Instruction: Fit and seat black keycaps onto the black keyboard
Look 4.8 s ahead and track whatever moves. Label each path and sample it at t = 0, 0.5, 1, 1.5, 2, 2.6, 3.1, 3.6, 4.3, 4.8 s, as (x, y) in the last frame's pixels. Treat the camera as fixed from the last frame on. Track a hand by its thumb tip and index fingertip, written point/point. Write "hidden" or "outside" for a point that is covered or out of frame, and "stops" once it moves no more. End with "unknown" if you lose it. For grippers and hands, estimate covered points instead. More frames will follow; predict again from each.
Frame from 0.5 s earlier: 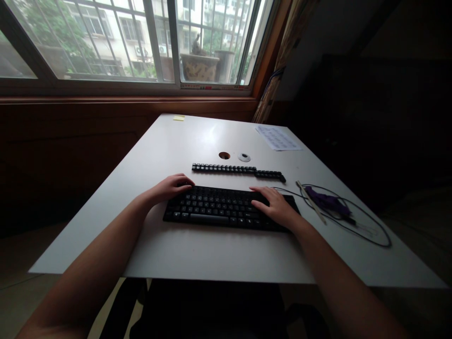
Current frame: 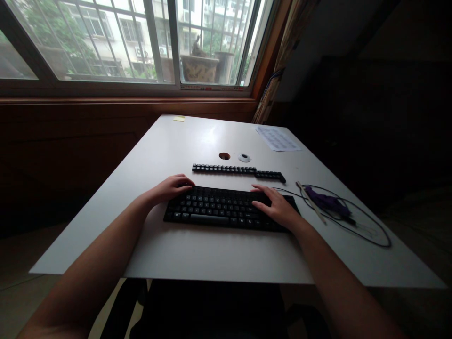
black keycap: (258, 175) (258, 175) (258, 175) (258, 175) (258, 175) (258, 175) (258, 175) (259, 176) (256, 183) (261, 194)
right hand: (256, 201)/(253, 186) (256, 201)/(252, 186) (257, 199)/(253, 186) (255, 202)/(252, 187) (257, 199)/(252, 187) (258, 200)/(252, 188) (261, 194)/(255, 187) (262, 182)/(256, 170) (260, 185)/(254, 181) (264, 197)/(262, 194)

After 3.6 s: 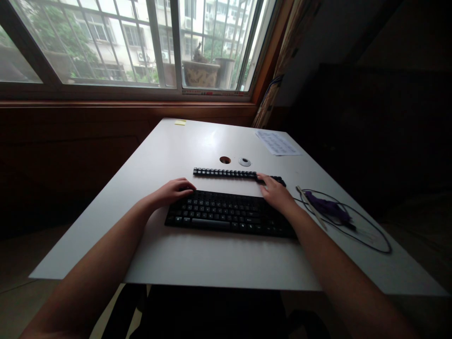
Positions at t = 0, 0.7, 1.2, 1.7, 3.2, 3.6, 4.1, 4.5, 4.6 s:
black keycap: (259, 181) (257, 187) (261, 199) (263, 207) stops
right hand: (263, 187)/(256, 175) (260, 189)/(254, 186) (265, 202)/(263, 198) (268, 211)/(264, 208) (263, 207)/(261, 196) (263, 208)/(260, 196) (268, 205)/(262, 194) stops

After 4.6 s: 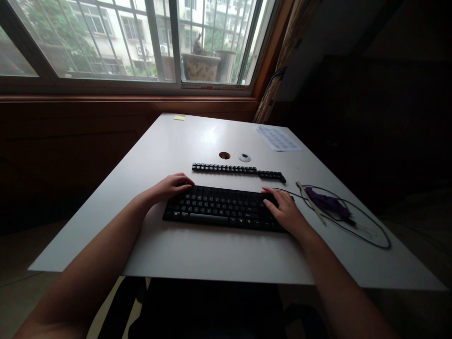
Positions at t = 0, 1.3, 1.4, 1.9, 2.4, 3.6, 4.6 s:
black keycap: (263, 175) (262, 182) (262, 182) (263, 184) (269, 191) (267, 204) (269, 204)
right hand: (266, 201)/(262, 188) (270, 185)/(263, 174) (269, 184)/(263, 176) (264, 184)/(261, 184) (272, 195)/(270, 193) (271, 209)/(266, 207) (270, 202)/(268, 191)

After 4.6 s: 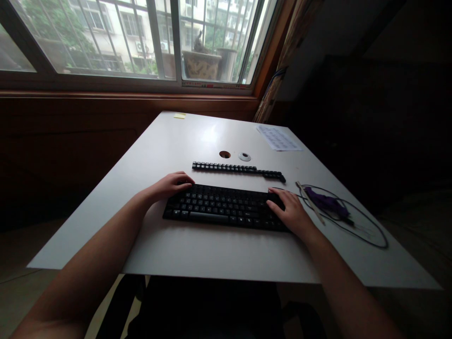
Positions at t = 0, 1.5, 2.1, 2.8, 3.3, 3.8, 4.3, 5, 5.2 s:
black keycap: (267, 174) (267, 174) (267, 174) (267, 174) (268, 177) (266, 178) (267, 179) (275, 182) (280, 193)
right hand: (270, 202)/(268, 190) (273, 201)/(269, 189) (272, 202)/(269, 189) (276, 198)/(271, 189) (273, 182)/(267, 174) (271, 183)/(266, 177) (268, 180)/(266, 177) (277, 183)/(275, 182) (283, 195)/(283, 192)

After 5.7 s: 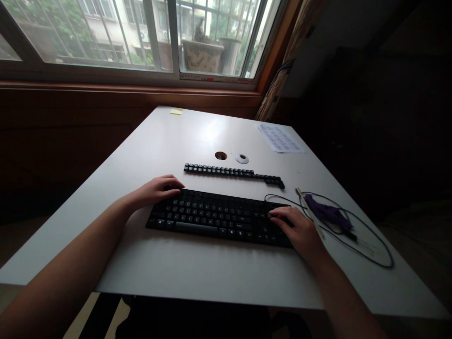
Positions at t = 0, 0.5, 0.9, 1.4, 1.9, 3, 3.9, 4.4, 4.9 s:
right hand: (274, 219)/(271, 214) (274, 220)/(269, 217) (273, 220)/(268, 217) (283, 213)/(279, 203) (273, 214)/(272, 200) stops

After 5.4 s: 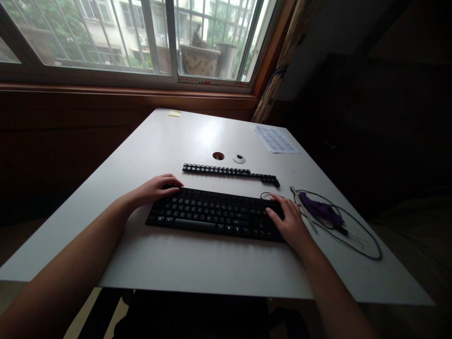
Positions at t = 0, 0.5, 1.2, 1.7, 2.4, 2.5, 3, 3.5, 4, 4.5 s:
black keycap: (264, 180) (264, 180) (264, 180) (264, 180) (264, 180) (264, 180) (262, 183) (261, 185) (275, 209) (272, 213)
right hand: (270, 210)/(271, 195) (270, 218)/(262, 210) (271, 221)/(262, 216) (269, 220)/(261, 213) (278, 193)/(273, 184) (274, 189)/(270, 181) (267, 187)/(262, 182) (264, 187)/(261, 185) (279, 211)/(276, 210) (278, 214)/(273, 213)

